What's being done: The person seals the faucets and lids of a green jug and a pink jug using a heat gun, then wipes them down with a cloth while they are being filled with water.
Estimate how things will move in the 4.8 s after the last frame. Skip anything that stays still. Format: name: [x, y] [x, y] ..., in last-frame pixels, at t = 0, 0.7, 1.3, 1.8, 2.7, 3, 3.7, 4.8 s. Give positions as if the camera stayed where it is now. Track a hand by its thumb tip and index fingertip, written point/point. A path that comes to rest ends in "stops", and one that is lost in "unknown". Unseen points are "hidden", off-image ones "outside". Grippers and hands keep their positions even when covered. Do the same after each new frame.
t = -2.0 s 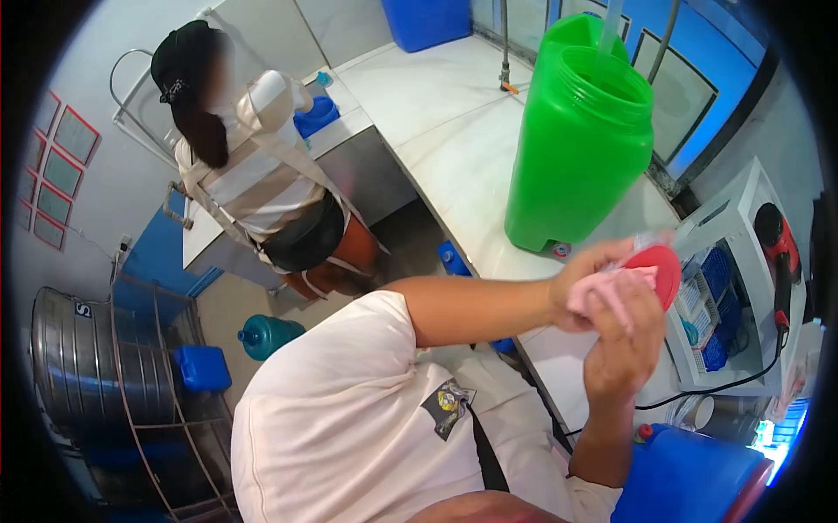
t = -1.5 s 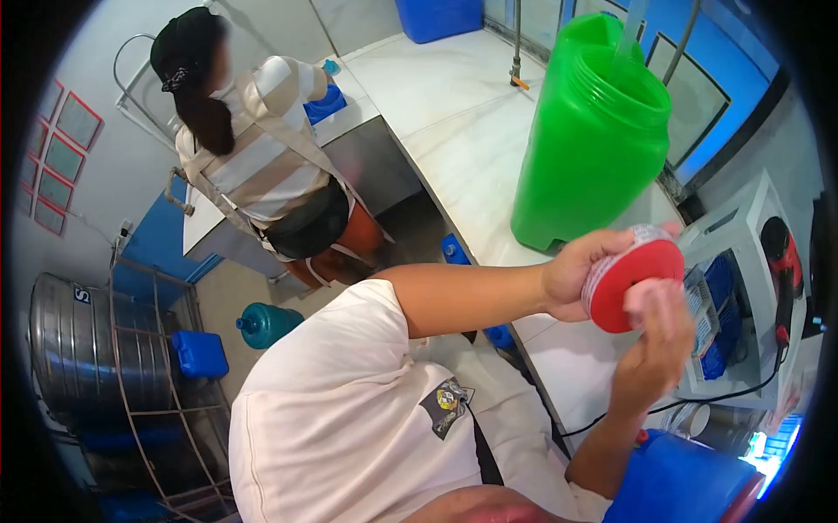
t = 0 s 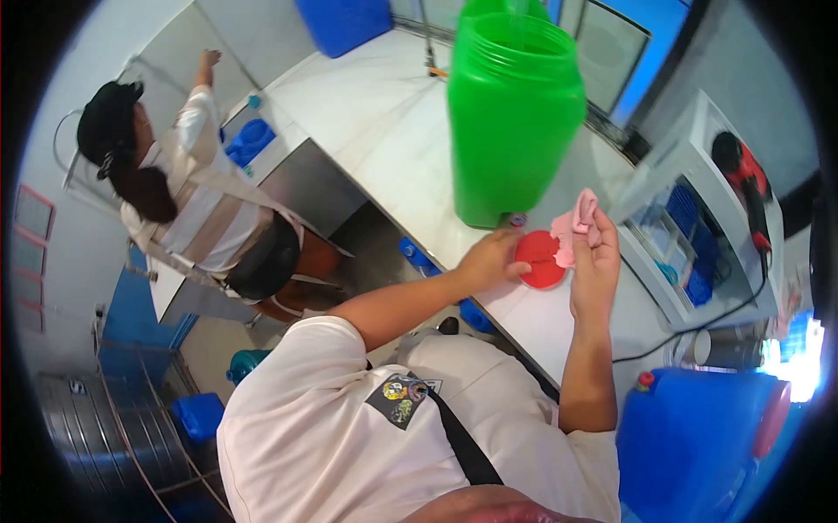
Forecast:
pink cloth: [574, 228] [577, 156] [526, 284] [546, 279] [562, 380] [551, 364] [582, 168] hidden
left hand: [530, 269]/[520, 231] [514, 147]/[440, 78] [528, 255]/[531, 260] [557, 256]/[563, 260] [572, 359]/[574, 352] [561, 349]/[560, 344] [499, 244]/[453, 171] [502, 185]/[440, 113]
right hand: [581, 228]/[586, 206] [576, 157]/[576, 135] [520, 308]/[536, 284] [506, 437]/[505, 437] [585, 482]/[586, 481] [546, 454]/[545, 449] [577, 163]/[586, 161] [553, 123]/[557, 112]

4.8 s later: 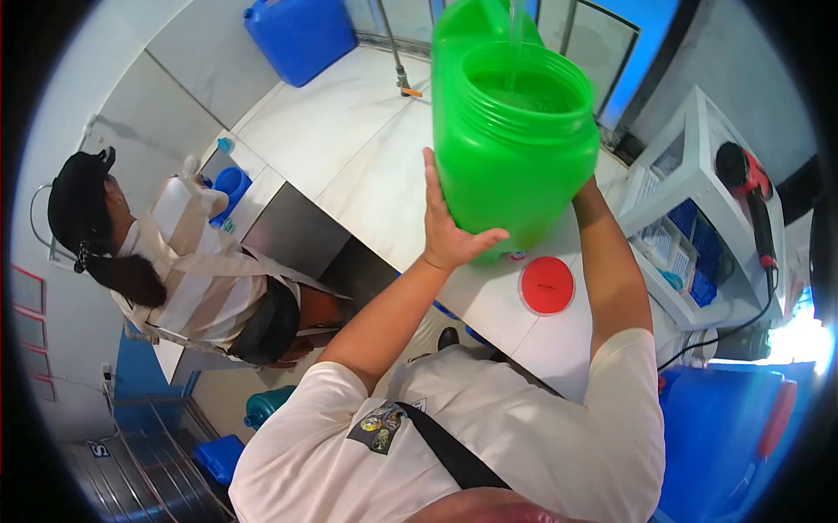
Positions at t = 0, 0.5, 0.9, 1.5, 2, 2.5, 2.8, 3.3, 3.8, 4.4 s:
large red jug lid: [547, 285] [547, 285] [547, 285] [547, 285] [547, 285] [547, 285] [547, 285] [547, 285] [547, 285] [545, 305]
pink cloth: hidden [586, 104] [492, 136] [468, 87] [493, 197] [525, 208] [580, 199] [561, 216] hidden hidden
green water jug: [511, 137] [512, 161] [542, 137] [527, 157] [504, 167] [511, 175] [516, 159] [520, 173] [524, 165] [524, 165]
left hand: [504, 240]/[428, 167] [506, 237]/[424, 166] [472, 204]/[461, 148] [398, 196]/[416, 147] [363, 166]/[418, 126] [449, 208]/[436, 135] [474, 203]/[439, 130] [482, 207]/[450, 134] [551, 337]/[571, 289] [541, 343]/[554, 299]
right hand: [545, 144]/[547, 128] [601, 83]/[582, 70] [474, 202]/[465, 160] [464, 168]/[437, 131] [507, 230]/[488, 218] [523, 238]/[514, 228] [553, 206]/[575, 183] [572, 192]/[561, 182] [562, 163]/[559, 133] [563, 181]/[565, 162]

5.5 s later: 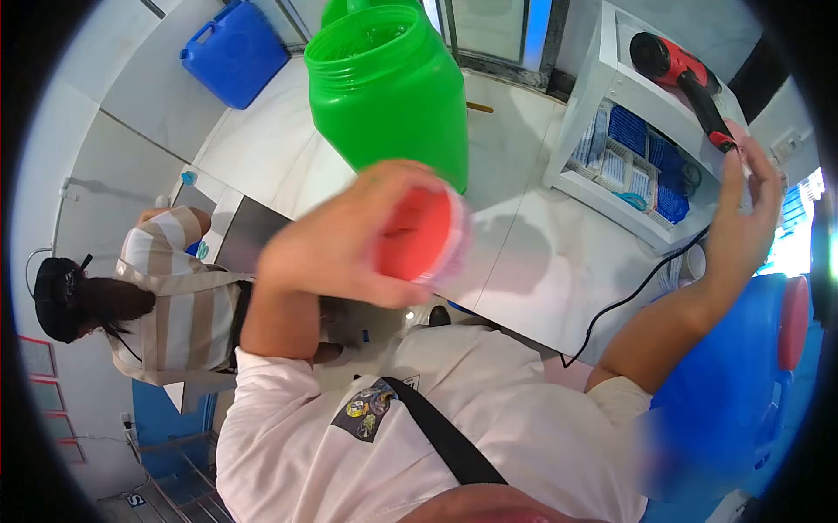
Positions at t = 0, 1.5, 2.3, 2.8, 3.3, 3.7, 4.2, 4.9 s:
large red jug lid: [419, 235] [369, 36] [363, 45] [355, 82] [533, 485] [514, 419] [577, 423] [674, 466]
green water jug: [390, 99] [390, 99] [405, 114] [441, 183] [519, 414] [477, 400] [534, 403] [650, 421]
left hand: [420, 290]/[438, 186] [368, 44]/outside [346, 12]/outside [385, 32]/[378, 29] [432, 396]/[431, 378] [453, 406]/[457, 388] [536, 411]/[534, 402] [628, 443]/[630, 442]
right hand: [728, 153]/[743, 139] outside [467, 131]/[470, 116] [475, 233]/[486, 224] [553, 373]/[555, 345] [551, 440]/[555, 430] outside [523, 505]/[519, 500]

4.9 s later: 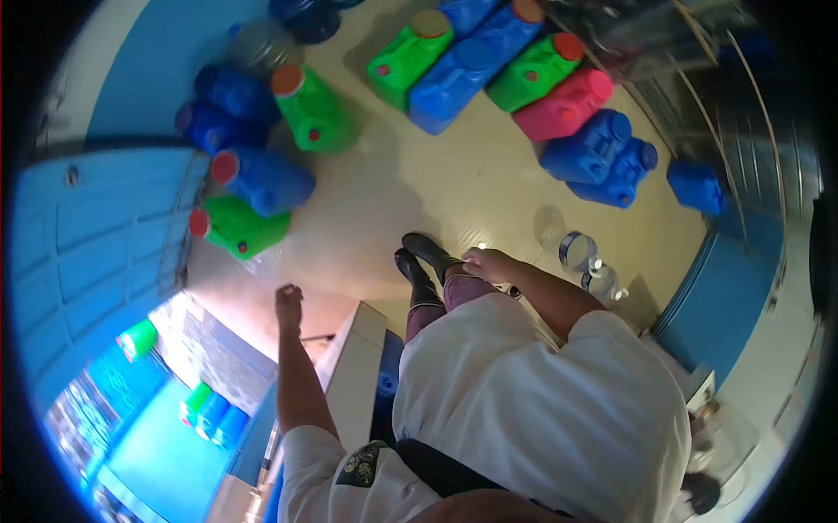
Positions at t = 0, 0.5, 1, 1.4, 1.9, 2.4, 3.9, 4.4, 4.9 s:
pink water jug: [563, 106] [563, 106] [563, 106] [563, 106] [557, 109] [537, 134] outside outside outside
left hand: [296, 289]/[291, 283] [374, 247]/[371, 237] [555, 109]/[553, 98] [570, 121]/[573, 112] [574, 129]/[565, 110] [557, 136]/[550, 127] outside outside outside
right hand: [467, 265]/[467, 257] [533, 292]/[537, 291] [578, 231]/[574, 230] [521, 292]/[518, 297] [485, 323]/[480, 325] [490, 296]/[488, 297] outside outside outside

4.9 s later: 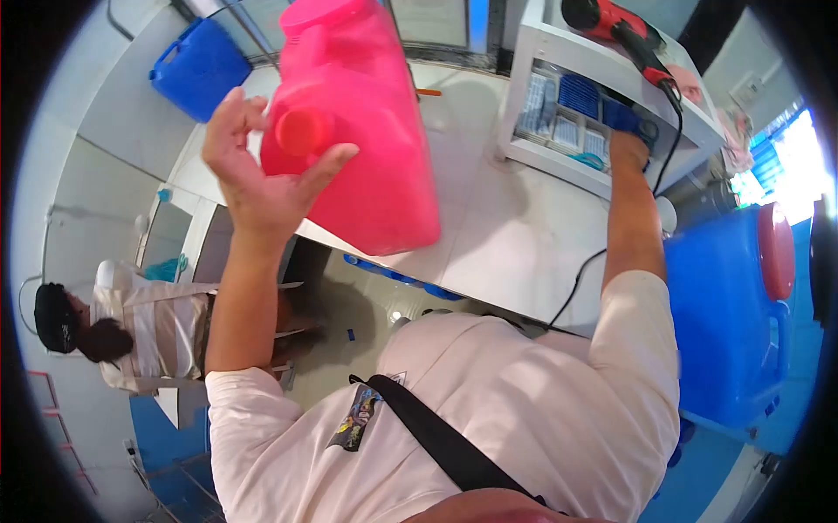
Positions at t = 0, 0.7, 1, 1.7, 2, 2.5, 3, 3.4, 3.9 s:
blue shrink seal: hidden [551, 127] [527, 180] [546, 197] [523, 186] [521, 164] [291, 85] [297, 85] [310, 86]
red and black heat gun: [615, 25] [615, 25] [615, 25] [615, 25] [615, 25] [615, 25] [615, 25] [606, 17] [652, 70]
left hand: [348, 147]/[240, 85] [412, 212]/[379, 143] [517, 181]/[521, 171] [539, 197]/[541, 170] [534, 190]/[547, 168] [512, 160]/[503, 142] [282, 97]/[273, 78] [273, 95]/[272, 87] [316, 107]/[315, 56]
right hand: [620, 135]/[620, 138] [557, 140]/[560, 130] [533, 202]/[532, 171] [559, 199]/[555, 169] [541, 186]/[524, 182] [545, 175]/[543, 177] [619, 11]/[638, 15] [598, 21]/[619, 34] [638, 111]/[627, 70]

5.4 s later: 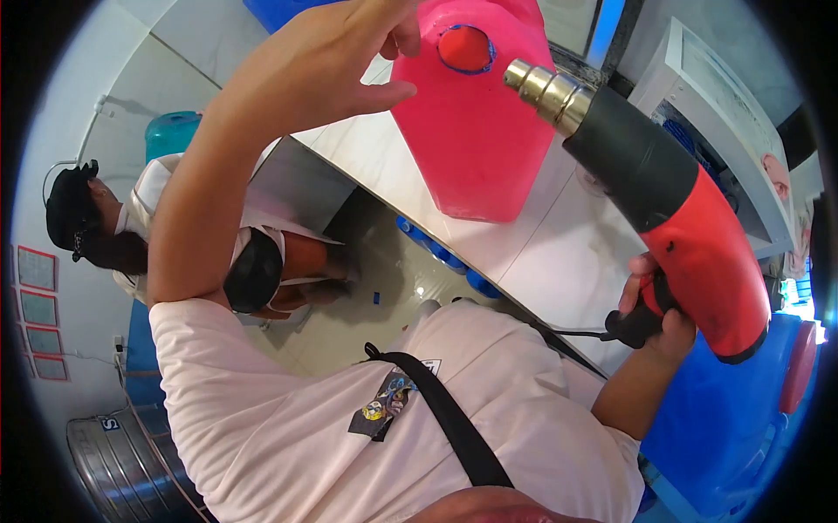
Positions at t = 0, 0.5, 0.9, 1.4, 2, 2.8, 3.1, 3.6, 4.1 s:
pink water jug: [474, 105] [474, 105] [474, 105] [474, 105] [474, 105] [474, 105] [497, 102] [505, 95] [479, 87]
red and black heat gun: [681, 229] [714, 213] [749, 185] [758, 64] [728, 88] [736, 97] [736, 97] [736, 97] [726, 84]
left hand: [405, 88]/outside [502, 106]/outside [461, 42]/[487, 8] [429, 65]/[476, 28] [495, 69]/[507, 15] [475, 65]/[481, 12] [473, 77]/[482, 36] [489, 80]/outside [479, 100]/[483, 18]
right hand: [668, 327]/[655, 241] [703, 302]/[690, 225] [747, 269]/[739, 195] [746, 83]/[753, 90] [738, 69]/[756, 65] [551, 197]/[569, 156] [512, 185]/[561, 123] unknown

